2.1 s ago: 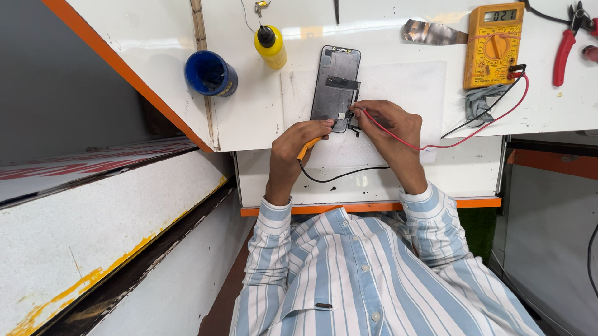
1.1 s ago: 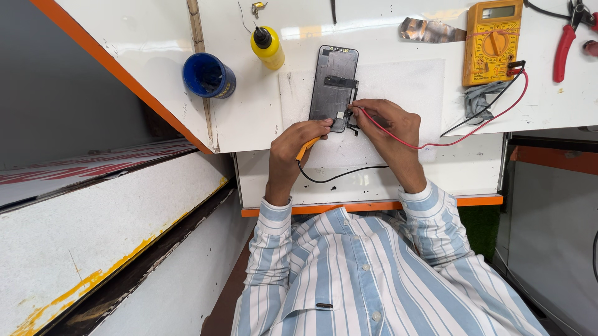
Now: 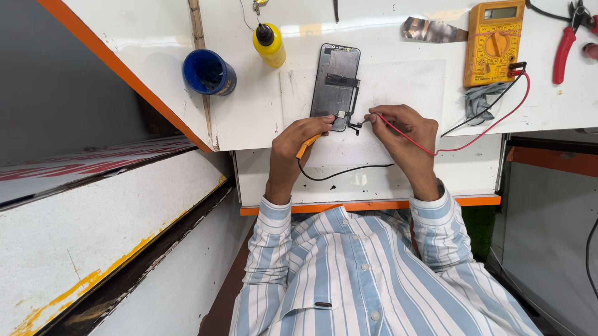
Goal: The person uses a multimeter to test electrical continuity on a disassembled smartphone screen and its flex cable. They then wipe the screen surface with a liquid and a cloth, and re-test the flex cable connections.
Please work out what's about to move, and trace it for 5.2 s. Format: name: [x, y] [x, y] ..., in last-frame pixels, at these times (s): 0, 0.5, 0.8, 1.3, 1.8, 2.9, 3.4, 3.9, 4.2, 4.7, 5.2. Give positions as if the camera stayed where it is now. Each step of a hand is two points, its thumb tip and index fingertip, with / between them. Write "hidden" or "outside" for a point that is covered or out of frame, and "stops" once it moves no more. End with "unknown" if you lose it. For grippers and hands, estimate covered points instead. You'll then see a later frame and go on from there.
multimeter probe with red lead: [379, 116] [379, 116] [378, 115] [378, 115] [379, 114] [380, 86] [375, 88] [373, 89] [373, 89] [374, 92] [374, 96]
right hand: [373, 117]/[374, 109] [372, 117]/[372, 110] [371, 117]/[372, 109] [371, 117]/[372, 109] [371, 117]/[372, 109] [370, 84]/[371, 76] [366, 86]/[367, 77] [365, 87]/[366, 79] [365, 88]/[366, 79] [366, 90]/[365, 80] [367, 94]/[366, 84]

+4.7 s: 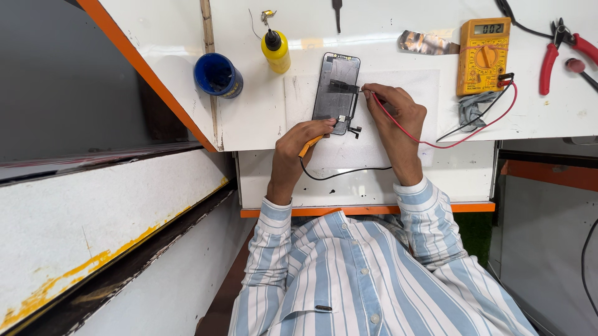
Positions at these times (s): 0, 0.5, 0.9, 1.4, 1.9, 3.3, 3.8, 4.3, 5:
orange multimeter probe with black lead: [311, 142] [312, 143] [313, 144] [312, 108] stops
multimeter probe with red lead: [375, 96] [375, 100] [384, 98] [390, 94] [389, 91] [386, 91] [380, 93] [376, 93] [375, 94]
left hand: [325, 137]/[331, 125] [328, 139]/[331, 128] [327, 140]/[331, 130] [325, 109]/[328, 92] [321, 106]/[323, 90] stops
right hand: [367, 94]/[367, 85] [368, 98]/[367, 89] [375, 96]/[375, 88] [382, 93]/[381, 86] [380, 91]/[381, 84] [377, 92]/[378, 85] [371, 93]/[371, 85] [368, 92]/[368, 82] [368, 94]/[367, 81]

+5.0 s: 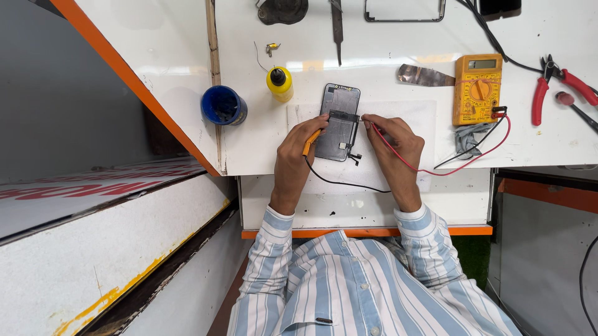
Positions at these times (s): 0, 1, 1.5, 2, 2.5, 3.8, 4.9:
orange multimeter probe with black lead: [311, 139] [310, 145] [325, 150] stops
multimeter probe with red lead: [374, 126] [375, 129] [375, 130] [363, 145] [361, 149] [374, 132] [374, 128]
left hand: [321, 137]/[325, 118] [323, 141]/[328, 127] [322, 155]/[333, 143] stops
right hand: [367, 125]/[366, 114] [367, 128]/[367, 117] [367, 129]/[367, 118] [357, 147]/[354, 136] [353, 150]/[350, 140] [366, 131]/[365, 121] [367, 129]/[365, 118]

